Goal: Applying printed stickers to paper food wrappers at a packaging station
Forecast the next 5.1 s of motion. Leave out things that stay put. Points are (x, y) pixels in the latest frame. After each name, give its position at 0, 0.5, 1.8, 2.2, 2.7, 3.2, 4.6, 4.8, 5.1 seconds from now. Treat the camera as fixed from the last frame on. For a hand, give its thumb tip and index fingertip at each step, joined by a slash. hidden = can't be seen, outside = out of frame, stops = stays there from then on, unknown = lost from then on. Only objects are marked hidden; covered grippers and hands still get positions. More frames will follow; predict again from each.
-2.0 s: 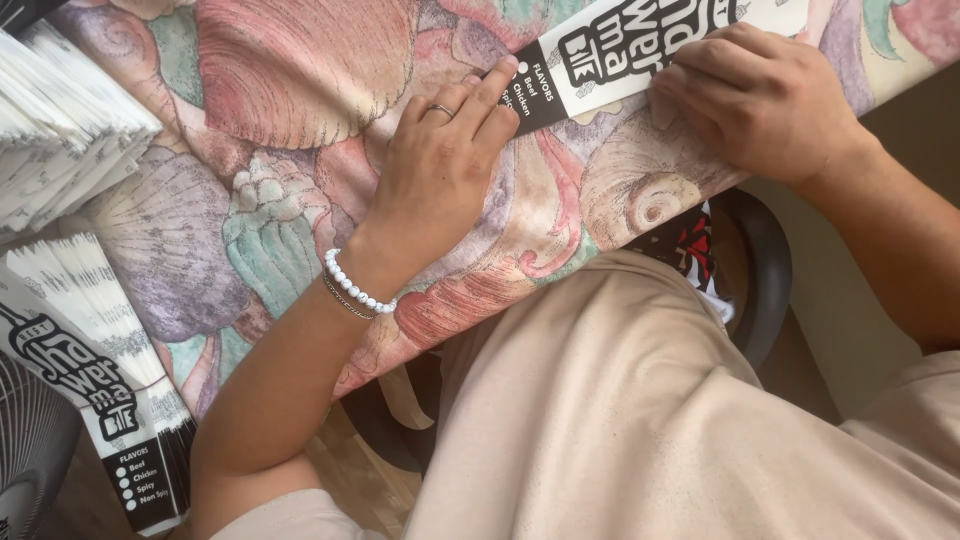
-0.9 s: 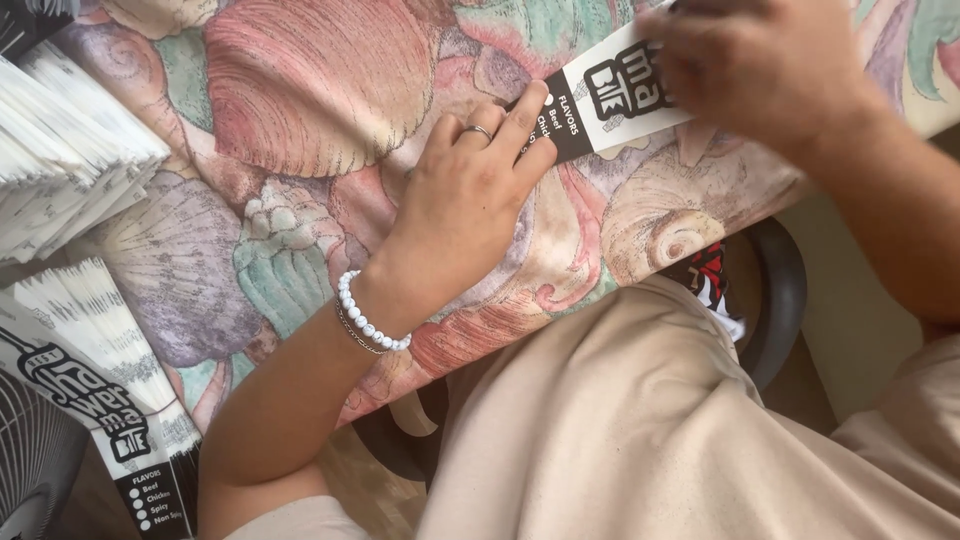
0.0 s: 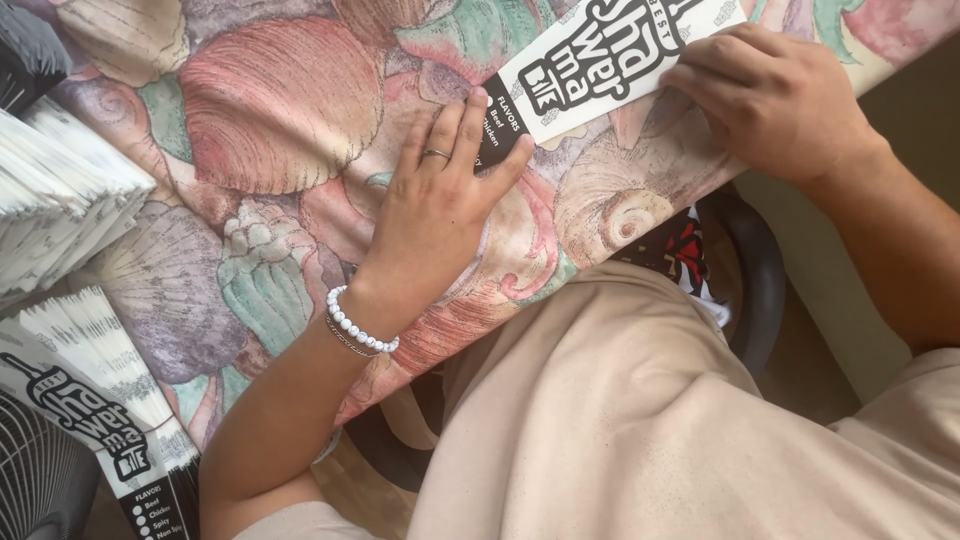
black-and-white shawarma paper wrapper: (603, 60) (607, 57) (603, 56) (608, 62) (615, 48) (631, 75) hidden hidden hidden
left hand: (447, 184)/(529, 140) (447, 185)/(524, 142) (474, 174)/(528, 146) (477, 174)/(540, 135) (526, 96)/(500, 64) (559, 72)/(532, 87) outside outside outside
right hand: (693, 68)/(666, 76) (689, 77)/(670, 70) (716, 2)/outside (676, 105)/(651, 86) (717, 73)/(689, 84) (679, 31)/(686, 29) unknown

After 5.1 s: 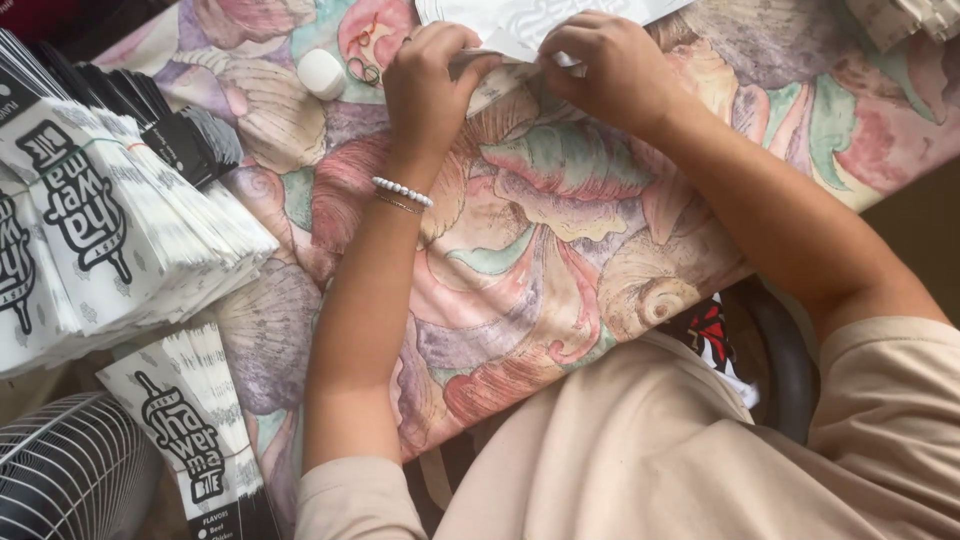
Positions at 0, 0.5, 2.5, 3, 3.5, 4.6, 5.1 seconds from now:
black-and-white shawarma paper wrapper: (540, 15) (520, 21) hidden (579, 123) (646, 160) (665, 145) (673, 154)
left hand: (505, 58)/(477, 50) (472, 46)/(461, 50) unknown
right hand: (543, 57)/(543, 67) (551, 8)/(536, 24) unknown

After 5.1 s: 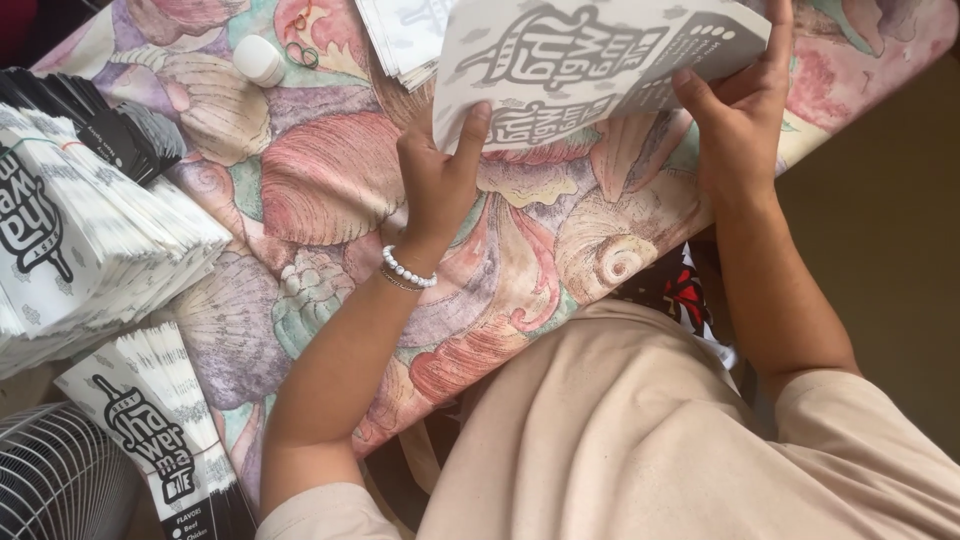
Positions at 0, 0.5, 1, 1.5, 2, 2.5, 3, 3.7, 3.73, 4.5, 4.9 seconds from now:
black-and-white shawarma paper wrapper: (593, 78) (562, 77) (590, 217) (567, 200) (561, 197) (559, 193) (567, 196) (578, 191) stops
left hand: (487, 111)/(483, 87) (482, 118)/(484, 93) (442, 176)/(416, 116) (447, 150)/(450, 132) (439, 143)/(442, 141) (446, 138)/(435, 155) (443, 171)/(458, 133) (442, 182)/(465, 137) (441, 181)/(466, 136) (454, 170)/(507, 122) (466, 178)/(506, 121)
right hand: (678, 63)/outside outside/(634, 12) (574, 90)/(565, 105) (505, 116)/(502, 127) (515, 125)/(481, 134) (520, 127)/(470, 142) (525, 128)/(472, 143) (641, 90)/(566, 104) (644, 90)/(567, 105) (654, 92)/(564, 117) (647, 102)/(590, 109)

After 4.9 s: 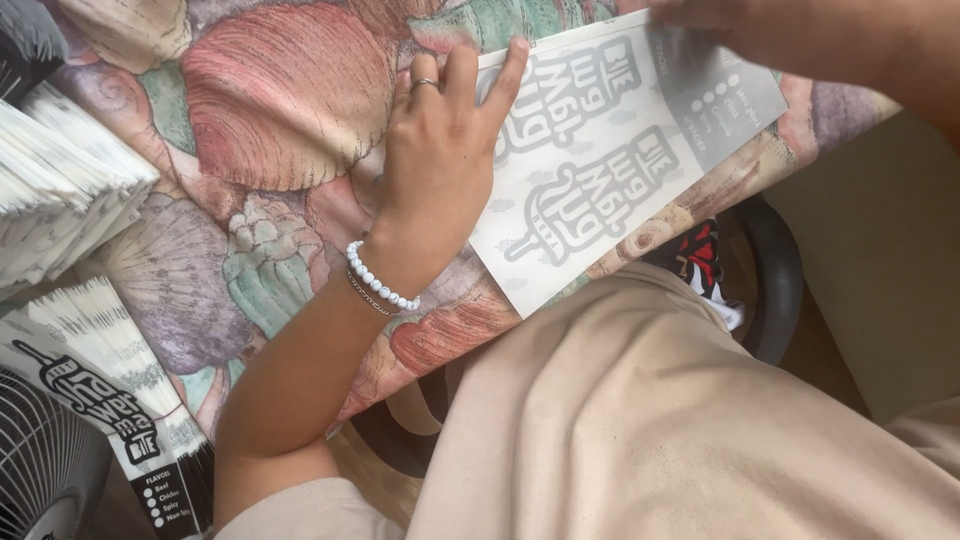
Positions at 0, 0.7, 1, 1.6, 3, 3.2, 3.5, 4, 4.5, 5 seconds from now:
black-and-white shawarma paper wrapper: (603, 147) (604, 149) (590, 144) (590, 142) outside (594, 4) (614, 18) (640, 36) (683, 47) (682, 56)
left hand: (460, 120)/(519, 43) (454, 100)/(478, 53) (429, 96)/(476, 55) (441, 86)/(469, 76) (484, 71)/(478, 26) (349, 120)/outside (478, 32)/outside (466, 30)/(469, 25) (503, 111)/(509, 106) (500, 143)/(507, 139)
right hand: (707, 19)/(628, 23) (559, 74)/(549, 53) (704, 15)/(700, 53) (644, 15)/(641, 44) outside unknown

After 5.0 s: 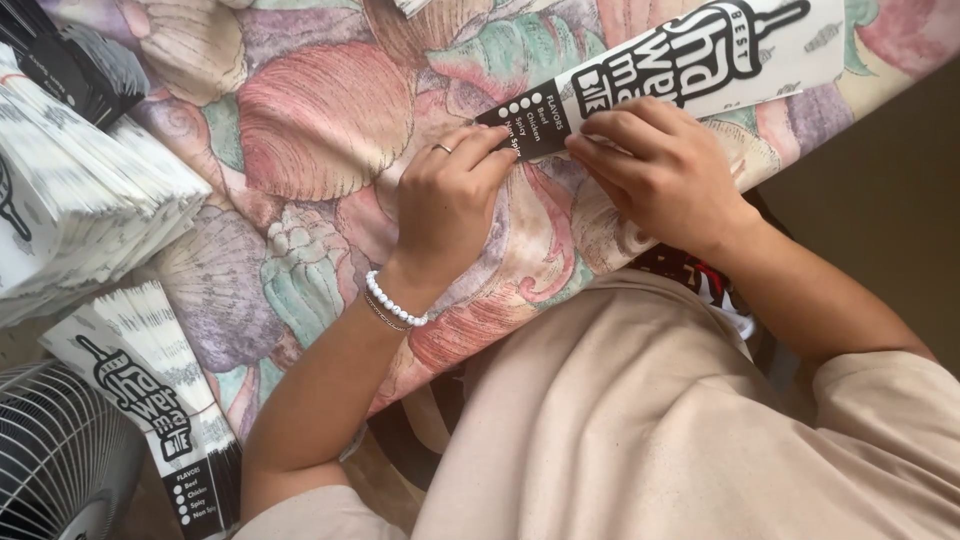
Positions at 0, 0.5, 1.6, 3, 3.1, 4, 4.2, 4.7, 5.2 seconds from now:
black-and-white shawarma paper wrapper: (660, 72) (647, 75) stops
left hand: (506, 156)/(512, 152) (501, 155)/(509, 145) (502, 160)/(524, 140) (504, 151)/(521, 150) (501, 154)/(527, 148) (510, 150)/(520, 150) (496, 158)/(530, 140) (492, 165)/(531, 139) (504, 174)/(570, 135)
right hand: (582, 151)/(575, 146) (572, 144)/(563, 137) (661, 125)/(649, 121) (679, 114)/(664, 114) (680, 115)/(666, 115) (706, 105)/(686, 109) (656, 107)/(639, 90) (616, 55)/(624, 73) (740, 2)/(741, 31)

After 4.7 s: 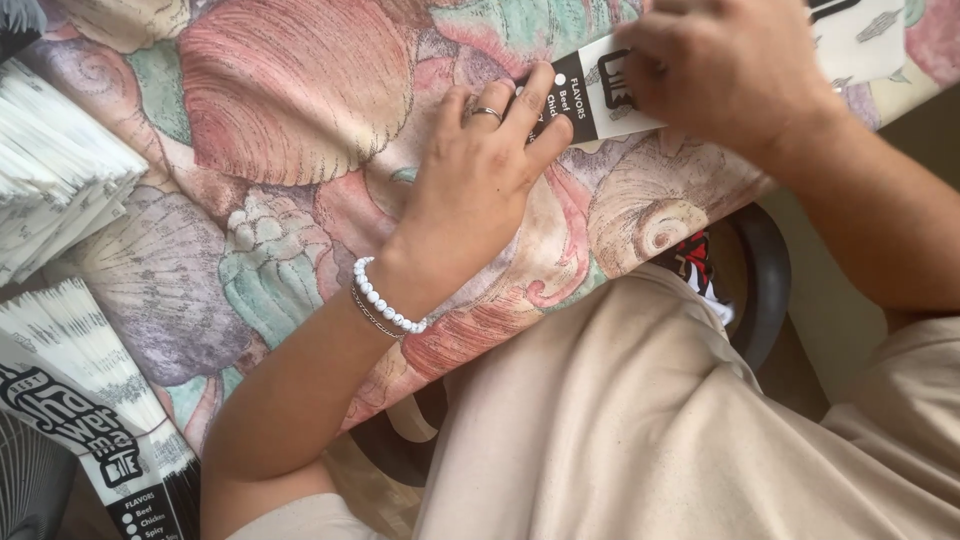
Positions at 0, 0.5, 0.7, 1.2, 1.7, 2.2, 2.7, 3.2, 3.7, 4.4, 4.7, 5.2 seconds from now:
black-and-white shawarma paper wrapper: (690, 67) (684, 71) (684, 69) (690, 64) (695, 50) (691, 52) (687, 56) (683, 65) (683, 66) (702, 76) outside hidden
left hand: (507, 157)/(552, 130) (519, 168)/(599, 129) (529, 173)/(602, 126) (513, 158)/(589, 127) (525, 148)/(589, 125) (537, 150)/(587, 126) (543, 170)/(635, 122) (549, 113)/(576, 108) (529, 116)/(593, 91) (612, 65)/(583, 85) outside outside
right hand: (646, 36)/(652, 58) outside/(788, 24) (702, 111)/(676, 104) (786, 105)/(764, 101) (779, 109)/(769, 98) (665, 46)/(637, 29) (745, 98)/(729, 85) (765, 91)/(713, 66) outside (808, 14)/(822, 4) outside unknown

